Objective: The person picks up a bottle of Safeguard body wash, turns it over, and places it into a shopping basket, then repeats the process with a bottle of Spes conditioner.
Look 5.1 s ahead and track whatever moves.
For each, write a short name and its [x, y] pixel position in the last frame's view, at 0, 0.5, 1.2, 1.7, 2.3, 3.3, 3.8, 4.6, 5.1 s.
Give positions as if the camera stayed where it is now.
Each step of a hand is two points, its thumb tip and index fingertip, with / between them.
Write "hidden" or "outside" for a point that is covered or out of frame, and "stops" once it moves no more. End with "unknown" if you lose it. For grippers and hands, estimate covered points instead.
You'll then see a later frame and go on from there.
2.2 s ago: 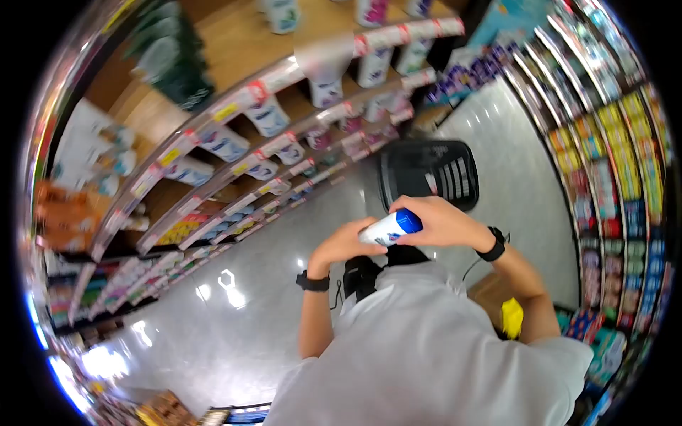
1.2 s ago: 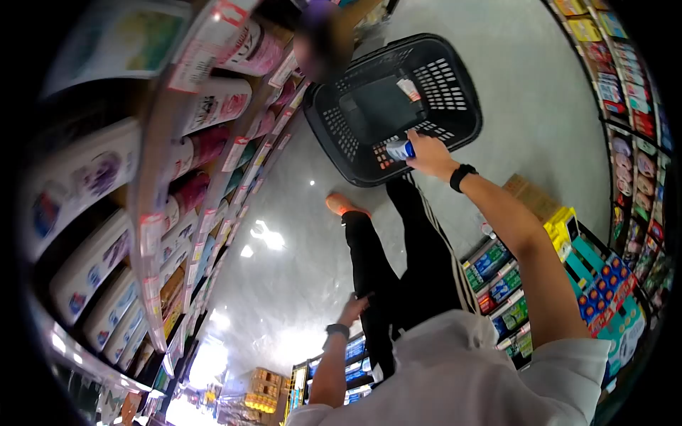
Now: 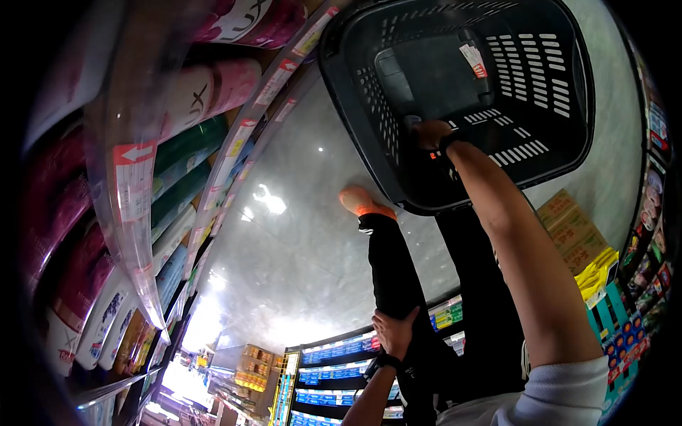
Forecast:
white Safeguard body wash bottle with blue cap: [412, 125] [422, 133] [414, 317] hidden hidden hidden hidden hidden hidden
left hand: [417, 308]/[381, 310] [416, 311]/[380, 313] [329, 360]/[336, 346] [330, 357]/[338, 355] outside unknown
right hand: [418, 139]/[415, 132] [432, 130]/[432, 128] [509, 284]/[506, 281] [471, 377]/[469, 362] unknown

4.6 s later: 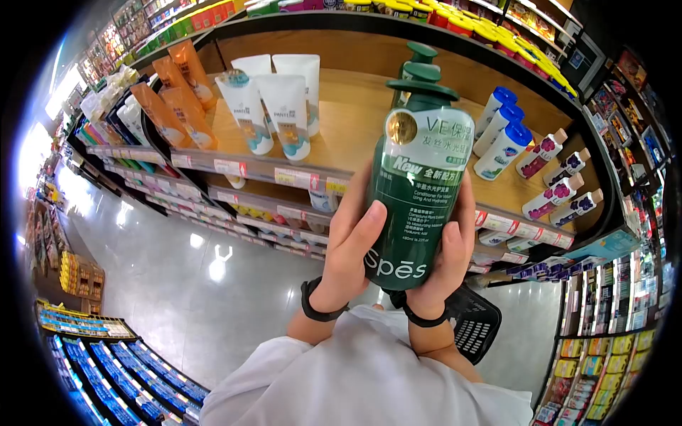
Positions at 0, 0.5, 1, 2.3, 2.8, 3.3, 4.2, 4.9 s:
green Spes conditioner pump bottle: [416, 192] [361, 213] [336, 242] [415, 322] [419, 342] [427, 354] stops
left hand: [373, 196]/[376, 154] [332, 243]/[330, 179] [280, 249]/[311, 209] [389, 374]/[389, 288] [396, 397]/[394, 310] unknown
right hand: [463, 221]/[457, 161] [378, 246]/[403, 180] [332, 287]/[372, 233] [422, 385]/[443, 370] [426, 405]/[449, 389] [435, 409]/[454, 397] [444, 415]/[466, 401] [450, 412]/[470, 394]

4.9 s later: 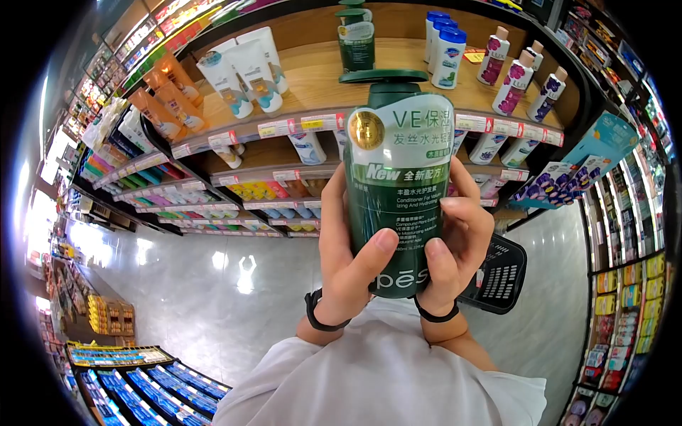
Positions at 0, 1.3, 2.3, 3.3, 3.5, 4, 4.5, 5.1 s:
green Spes conditioner pump bottle: [397, 189] [378, 185] [241, 154] [217, 158] [220, 156] [236, 151] [271, 143] [321, 129]
right hand: [435, 239]/[445, 198] [415, 235]/[426, 196] [253, 201]/[266, 138] [214, 195]/[226, 168] [216, 194]/[229, 162] [229, 186]/[250, 170] [279, 186]/[303, 169] [339, 174]/[361, 159]

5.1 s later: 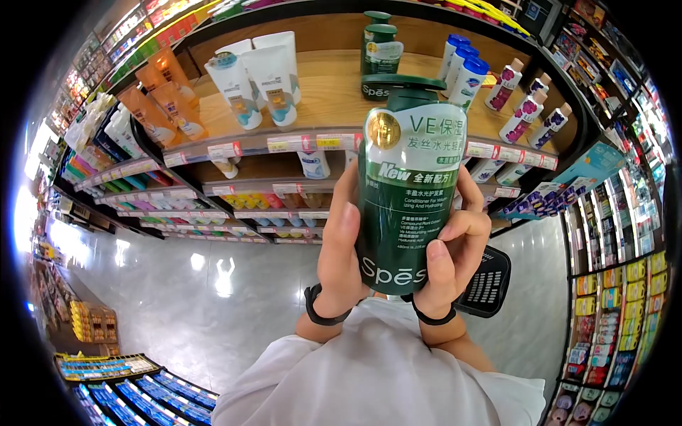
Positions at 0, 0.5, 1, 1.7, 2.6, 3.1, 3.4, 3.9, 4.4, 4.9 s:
green Spes conditioner pump bottle: [409, 191] [426, 187] [433, 183] [436, 185] [413, 183] [405, 182] [403, 184] [411, 184] [421, 184] [420, 188]
left hand: [352, 206]/[364, 155] [375, 192]/[391, 149] [381, 188]/[396, 144] [388, 189]/[402, 147] [360, 189]/[375, 145] [354, 191]/[368, 146] [352, 194]/[367, 147] [358, 193]/[375, 147] [369, 191]/[386, 145] [369, 195]/[385, 149]
right hand: [435, 244]/[445, 224] [451, 236]/[459, 217] [469, 238]/[465, 206] [486, 234]/[463, 239] [438, 235]/[453, 182] [429, 236]/[443, 220] [429, 238]/[441, 186] [434, 241]/[444, 211] [441, 241]/[455, 193] [438, 245]/[462, 187]

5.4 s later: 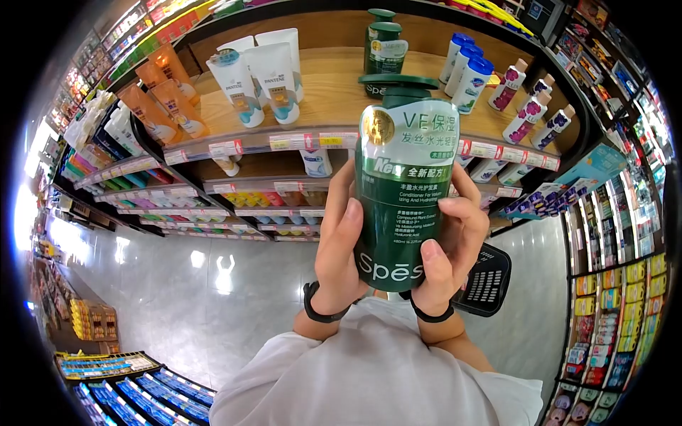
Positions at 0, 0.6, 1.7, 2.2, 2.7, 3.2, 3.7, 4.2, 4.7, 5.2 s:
green Spes conditioner pump bottle: [404, 187] [423, 195] [414, 193] [402, 193] [410, 193] [410, 194] [405, 197] [397, 192] [384, 181] [380, 179]
left hand: [350, 198]/[366, 151] [370, 206]/[385, 158] [363, 202]/[379, 156] [346, 206]/[362, 157] unknown
right hand: [432, 243]/[445, 200] [445, 256]/[463, 206] [438, 252]/[450, 204] [430, 248]/[438, 232] [434, 251]/[445, 226] [436, 253]/[452, 194] [431, 254]/[445, 221] [425, 246]/[433, 228] [443, 218]/[457, 213] [458, 217]/[471, 215]

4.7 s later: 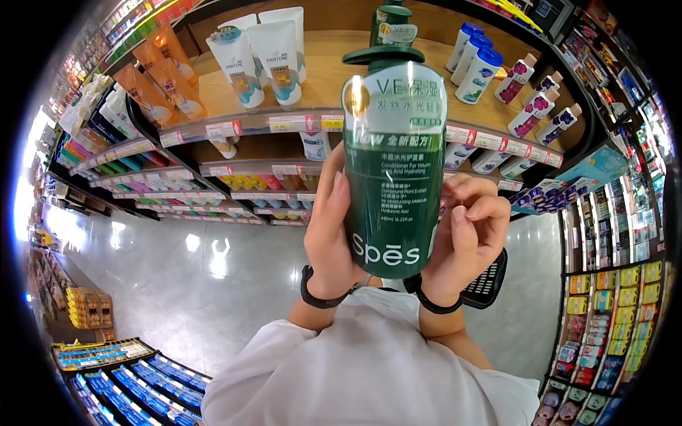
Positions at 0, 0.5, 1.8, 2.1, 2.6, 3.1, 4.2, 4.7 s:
green Spes conditioner pump bottle: [393, 168] [390, 165] [399, 165] [429, 164] [458, 200] [459, 203] [446, 192] [442, 191]
left hand: [335, 181]/[356, 136] [327, 174]/[354, 133] [351, 175]/[356, 131] [420, 247]/[397, 149] [444, 295]/[425, 187] [354, 271]/[372, 158] [364, 184]/[404, 156] [382, 186]/[381, 161]
right hand: [454, 209]/[468, 205] [469, 209]/[482, 208] [437, 225]/[462, 180] [376, 241]/[467, 154] [520, 250]/[448, 185] [514, 250]/[413, 190] [501, 228]/[404, 180] [501, 220]/[410, 177]

